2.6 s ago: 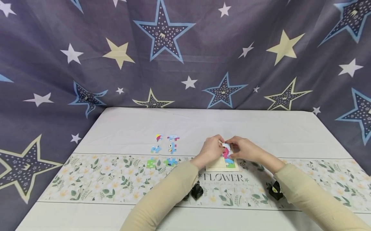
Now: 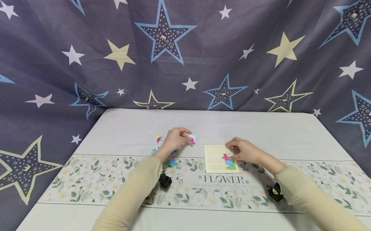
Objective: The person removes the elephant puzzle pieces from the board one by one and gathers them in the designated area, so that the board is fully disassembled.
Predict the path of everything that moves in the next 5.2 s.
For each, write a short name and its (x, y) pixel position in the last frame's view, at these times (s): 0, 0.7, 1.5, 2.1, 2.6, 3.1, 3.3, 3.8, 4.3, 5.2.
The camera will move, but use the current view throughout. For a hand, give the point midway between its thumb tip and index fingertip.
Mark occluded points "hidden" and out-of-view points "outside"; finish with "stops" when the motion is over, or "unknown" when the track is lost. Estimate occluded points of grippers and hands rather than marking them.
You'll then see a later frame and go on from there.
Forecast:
left hand: (187, 136) (181, 134) (182, 135) (182, 137) (182, 136) (197, 142) (205, 146) (219, 154) (222, 156) (223, 154)

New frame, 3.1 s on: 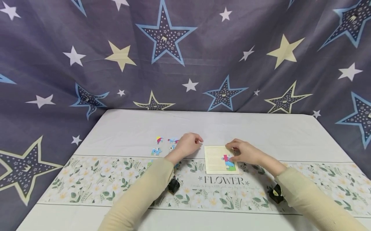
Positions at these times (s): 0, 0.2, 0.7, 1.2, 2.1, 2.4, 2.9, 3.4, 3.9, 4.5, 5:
pink and blue puzzle piece: (228, 158) (228, 158) (228, 158) (228, 158) (230, 157) (230, 157) (224, 153) (216, 150) (205, 149) (192, 149) (188, 149)
left hand: (197, 142) (205, 147) (219, 155) (222, 157) (223, 155) (223, 153) (217, 150) (210, 147) (200, 145) (187, 145) (182, 146)

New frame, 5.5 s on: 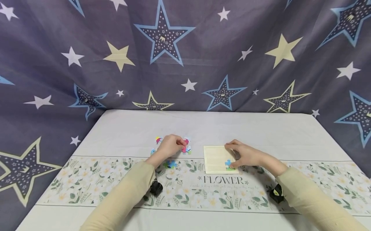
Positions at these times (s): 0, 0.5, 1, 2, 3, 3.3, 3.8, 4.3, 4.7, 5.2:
blue and green puzzle piece: (230, 166) (230, 166) (230, 166) (230, 166) (230, 166) (230, 165) (230, 164) (229, 164) (227, 164) (219, 160)
left hand: (181, 146) (182, 146) (182, 147) (198, 150) (225, 163) (225, 163) (223, 162) (221, 159) (219, 159) (212, 156)

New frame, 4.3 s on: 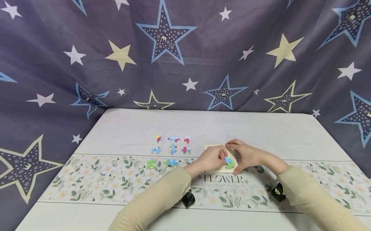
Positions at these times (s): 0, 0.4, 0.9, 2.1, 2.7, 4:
blue and green puzzle piece: (229, 163) (227, 163) (219, 160) (193, 160) (188, 162) (188, 162)
left hand: (221, 159) (219, 158) (212, 156) (187, 153) (183, 156) (184, 157)

